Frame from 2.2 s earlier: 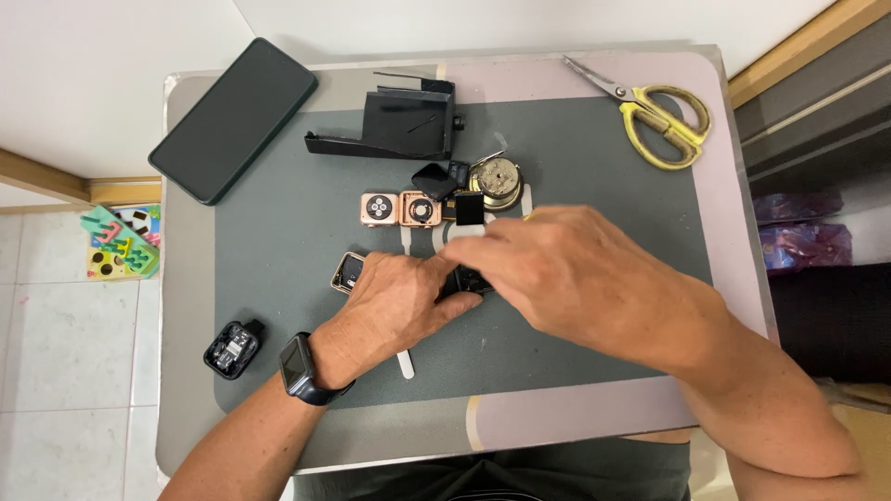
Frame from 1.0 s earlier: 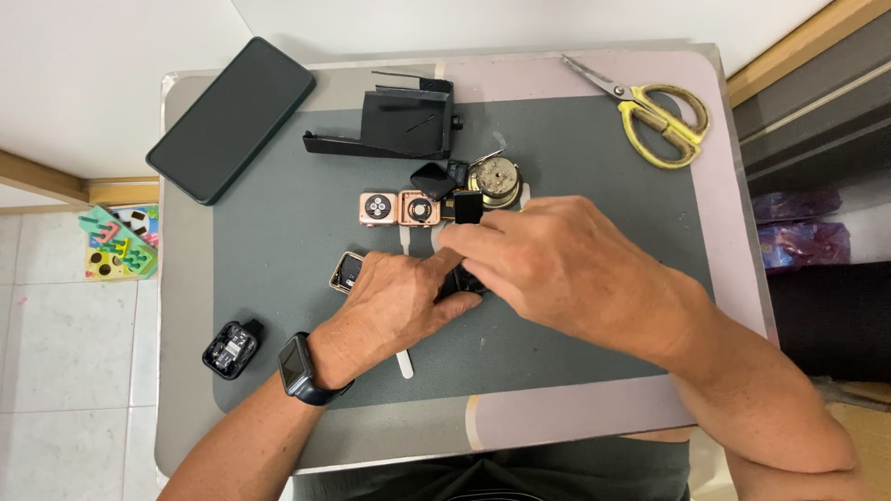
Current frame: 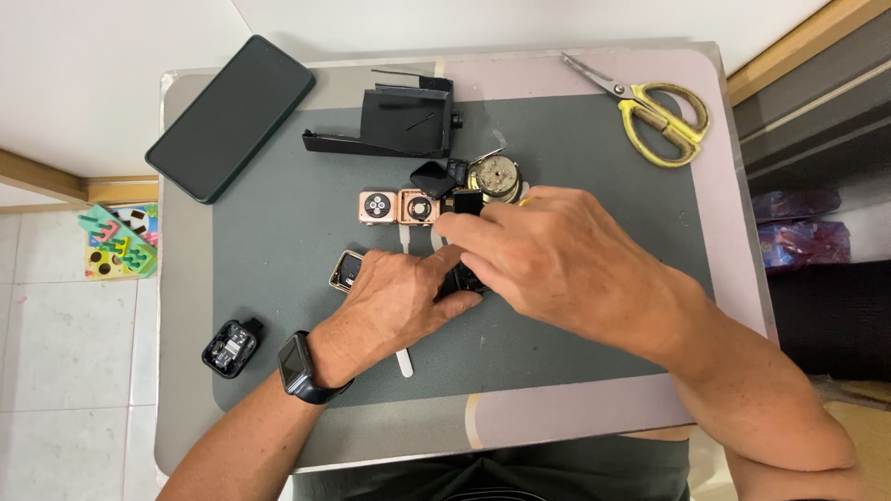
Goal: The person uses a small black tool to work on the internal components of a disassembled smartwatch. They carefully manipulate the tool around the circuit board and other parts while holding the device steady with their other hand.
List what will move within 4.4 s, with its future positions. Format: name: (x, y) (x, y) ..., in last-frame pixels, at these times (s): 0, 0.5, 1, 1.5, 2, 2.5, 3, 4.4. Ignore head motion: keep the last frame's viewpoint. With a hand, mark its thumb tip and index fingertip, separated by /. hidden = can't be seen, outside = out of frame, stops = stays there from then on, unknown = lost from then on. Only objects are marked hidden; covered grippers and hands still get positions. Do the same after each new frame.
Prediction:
small screwdriver with yellow end: (522, 203) (517, 200) (517, 210) (521, 205) (518, 221) (525, 219) (532, 217) (524, 209)
left hand: (470, 297)/(455, 257) (470, 298)/(456, 255) (468, 297)/(443, 271) (469, 298)/(457, 257) (471, 295)/(418, 295) (467, 297)/(459, 256) (471, 297)/(464, 247) (469, 297)/(462, 249)
right hand: (467, 233)/(459, 234) (481, 233)/(430, 221) (481, 236)/(445, 241) (482, 241)/(454, 245) (495, 258)/(471, 271) (483, 250)/(461, 250) (499, 253)/(507, 275) (478, 248)/(516, 273)

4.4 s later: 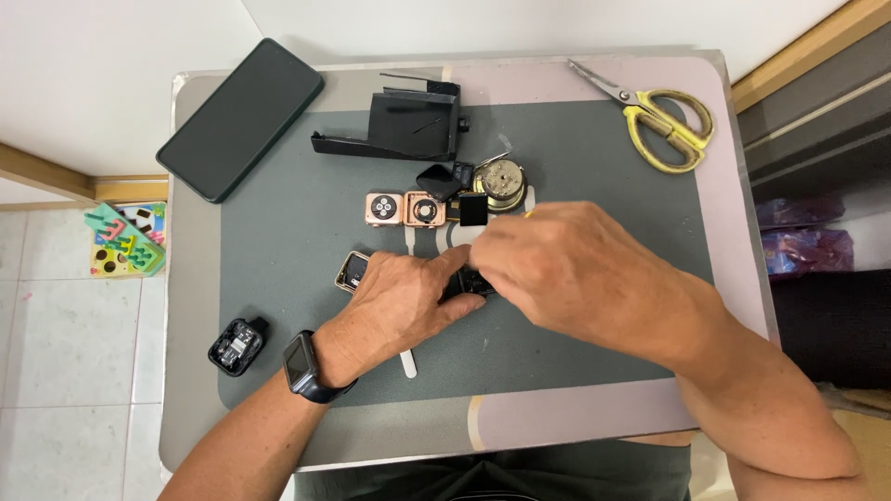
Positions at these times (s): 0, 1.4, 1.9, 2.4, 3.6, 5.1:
left hand: (473, 301)/(466, 253) (473, 300)/(449, 271) (473, 302)/(454, 261) (471, 302)/(454, 262) (471, 302)/(458, 267) (473, 302)/(448, 273)
right hand: (483, 253)/(520, 277) (487, 256)/(464, 268) (479, 252)/(460, 252) (481, 256)/(471, 262) (486, 250)/(521, 274) (497, 264)/(456, 268)

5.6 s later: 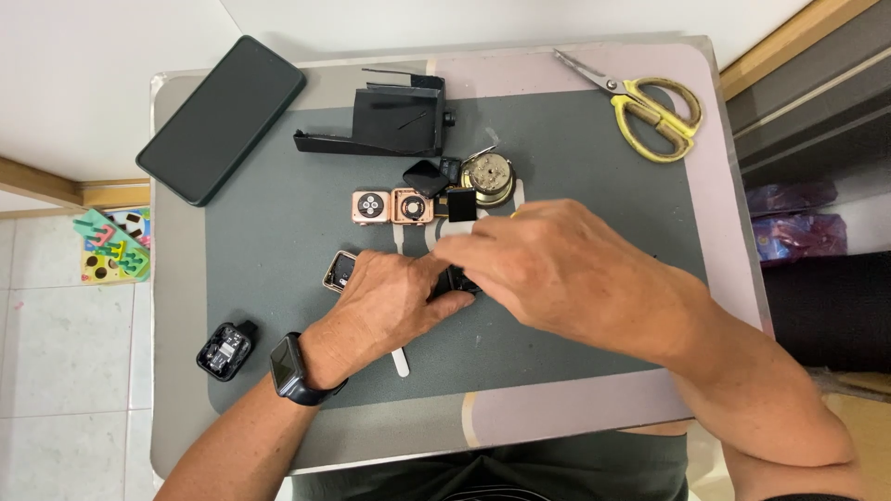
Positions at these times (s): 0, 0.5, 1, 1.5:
left hand: (461, 298)/(435, 275) (463, 298)/(419, 293) (460, 298)/(439, 268) (462, 297)/(419, 294)
right hand: (465, 256)/(447, 254) (489, 252)/(438, 258) (462, 253)/(449, 249) (491, 249)/(448, 263)

